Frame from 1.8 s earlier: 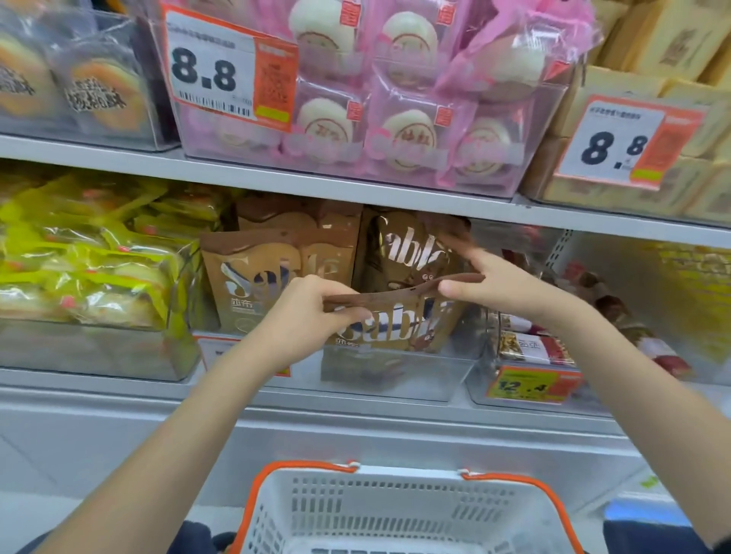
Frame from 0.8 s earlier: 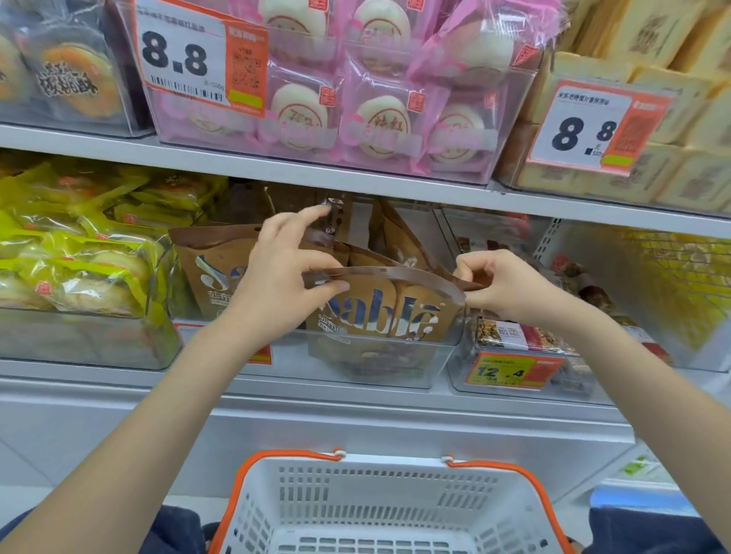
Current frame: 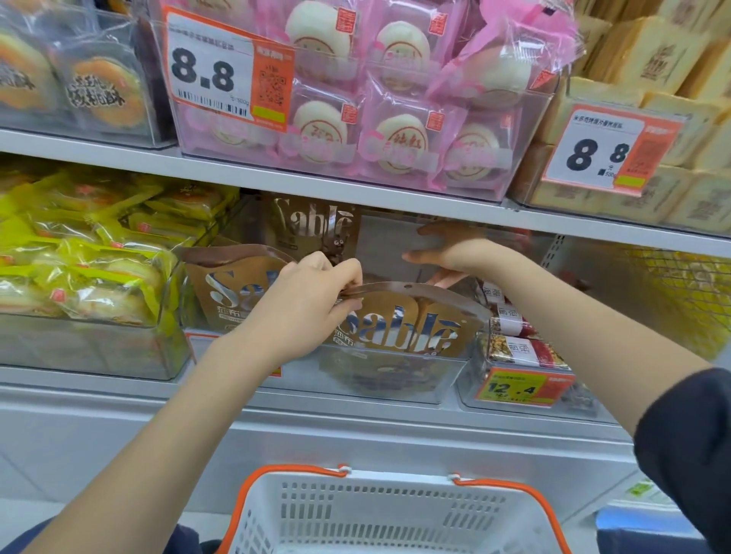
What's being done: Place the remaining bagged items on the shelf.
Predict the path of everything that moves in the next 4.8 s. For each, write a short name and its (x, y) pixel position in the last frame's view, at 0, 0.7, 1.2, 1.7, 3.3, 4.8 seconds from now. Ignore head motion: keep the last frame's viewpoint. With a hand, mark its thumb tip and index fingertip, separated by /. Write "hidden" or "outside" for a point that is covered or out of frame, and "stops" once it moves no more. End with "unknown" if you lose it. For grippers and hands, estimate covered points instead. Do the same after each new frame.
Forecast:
brown Sablé cookie pouch: hidden (349, 273) (383, 246) (377, 251) (374, 250) (379, 258)
left hand: (366, 289)/(360, 282) (353, 300)/(377, 284) (342, 333)/(354, 319) (356, 294)/(369, 288) (352, 299)/(374, 295) (343, 310)/(372, 313)
right hand: (398, 254)/(414, 229) (354, 293)/(341, 268) (404, 224)/(397, 225) (407, 233)/(407, 214) (397, 250)/(382, 217) (402, 235)/(405, 216)

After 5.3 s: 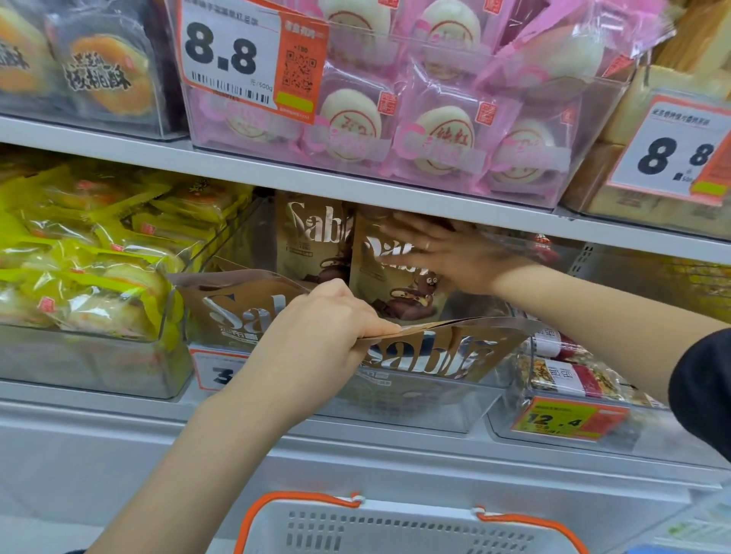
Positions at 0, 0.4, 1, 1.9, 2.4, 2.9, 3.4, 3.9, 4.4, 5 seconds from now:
brown Sablé cookie pouch: (432, 366) (431, 362) (425, 366) (413, 352) (409, 345) (415, 349) (415, 356) (428, 347) (417, 346) (417, 351)
brown Sablé cookie pouch: (238, 320) (240, 319) (239, 323) (215, 313) (221, 300) (218, 300) (258, 350) (258, 350) (285, 342) (211, 354)
brown Sablé cookie pouch: (411, 328) (416, 324) (429, 333) (400, 273) (409, 270) (433, 283) hidden hidden hidden (436, 280)
brown Sablé cookie pouch: (397, 268) (404, 269) (427, 264) stops
brown Sablé cookie pouch: hidden hidden hidden hidden hidden hidden (321, 298) (313, 269) (316, 286) (276, 299)
left hand: (373, 326)/(410, 315) (372, 327)/(415, 318) (361, 332)/(418, 302) (355, 312)/(362, 314) (350, 318)/(348, 322) (339, 316)/(347, 326) (307, 310)/(327, 289) (278, 244)/(292, 241) (276, 287)/(257, 306) (278, 353)/(374, 281)
right hand: (439, 284)/(382, 252) (432, 265)/(376, 253) (448, 344)/(403, 330) (451, 242)/(444, 238) (443, 242)/(439, 217) (443, 269)/(441, 259) (463, 329)/(426, 314) (481, 325)/(430, 303) (465, 296)/(446, 295) (479, 301)/(477, 314)

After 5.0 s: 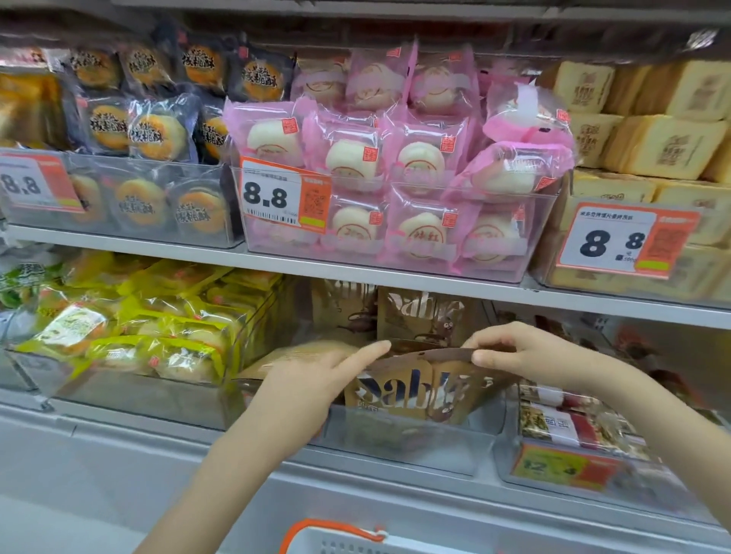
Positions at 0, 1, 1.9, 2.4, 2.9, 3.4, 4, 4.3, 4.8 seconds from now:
brown Sablé cookie pouch: (411, 400) (418, 407) (419, 406) (429, 378) (426, 355) (429, 363) (431, 347) stops
brown Sablé cookie pouch: (257, 397) (260, 402) (257, 402) (342, 390) (348, 394) (346, 394) (348, 395) (348, 396) (332, 395)
brown Sablé cookie pouch: (417, 345) (422, 331) (419, 337) (411, 315) (411, 315) (411, 315) hidden hidden hidden
left hand: (305, 398)/(375, 343) (303, 451)/(360, 394) (303, 444)/(357, 394) (324, 386)/(349, 339) (337, 384)/(341, 384) (328, 388)/(330, 386) (322, 390)/(324, 394) (316, 404)/(325, 398) (295, 381)/(317, 371)
right hand: (464, 358)/(462, 369) (460, 290)/(469, 284) (464, 311)/(475, 289) (463, 338)/(454, 331) (464, 322)/(459, 310) (428, 393)/(398, 372) (412, 386)/(393, 365) (370, 358)/(336, 351) (367, 356)/(338, 353)

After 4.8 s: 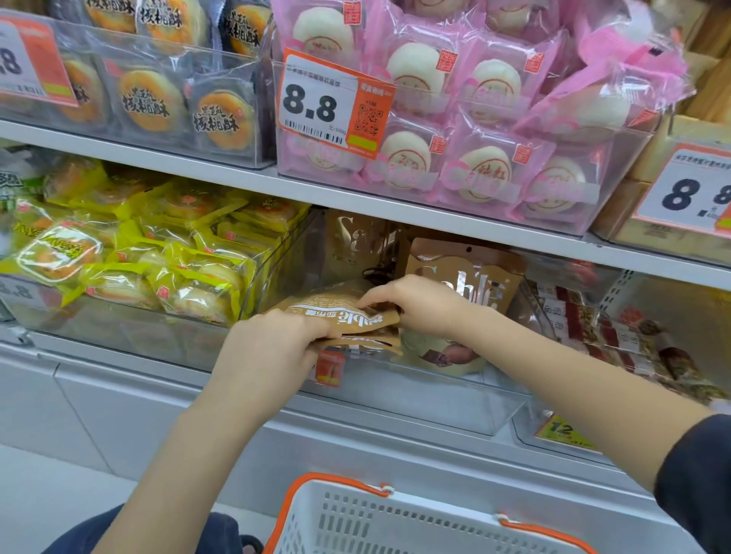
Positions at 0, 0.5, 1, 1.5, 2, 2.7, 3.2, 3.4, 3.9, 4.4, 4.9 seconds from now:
brown Sablé cookie pouch: (360, 345) (354, 342) (348, 342) (353, 345) (352, 346) (345, 341) (351, 325) (356, 297) (347, 288) stops
brown Sablé cookie pouch: (337, 308) (338, 263) (347, 260) (341, 260) (348, 258) hidden hidden hidden hidden hidden hidden
brown Sablé cookie pouch: (371, 332) (358, 321) (354, 323) (356, 326) (355, 327) (353, 272) (350, 267) (350, 267) hidden hidden hidden
left hand: (324, 326)/(346, 317) (301, 362)/(316, 341) (306, 320)/(329, 310) (306, 330)/(330, 313) (309, 325)/(340, 316) (304, 338)/(330, 335) (308, 303)/(313, 304) (318, 282)/(321, 239) (360, 320)/(360, 289) (422, 344)/(412, 302) (420, 334)/(394, 288)
right hand: (391, 310)/(359, 305) (381, 253)/(386, 253) (386, 247)/(406, 240) (375, 290)/(335, 261) (408, 344)/(348, 323) (385, 265)/(392, 278) (387, 352)/(368, 313) (389, 284)/(396, 304) (380, 291)/(389, 290) (496, 275)/(502, 262) (490, 297)/(491, 250)

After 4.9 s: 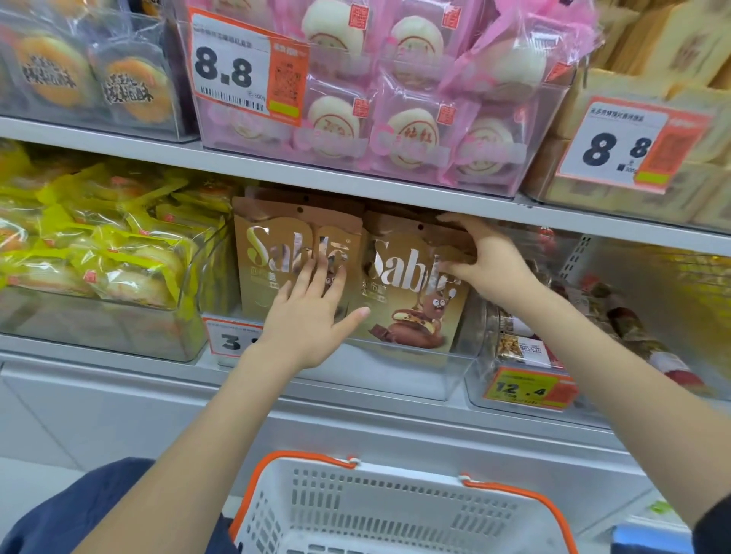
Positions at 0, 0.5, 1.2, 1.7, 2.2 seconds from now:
left hand: (367, 306)/(344, 262) (364, 309)/(353, 275) (353, 308)/(331, 274) (339, 309)/(323, 297) (338, 310)/(328, 285)
right hand: (438, 266)/(437, 219) (434, 247)/(436, 233) (408, 315)/(355, 294) (408, 315)/(360, 327) (401, 315)/(352, 307)

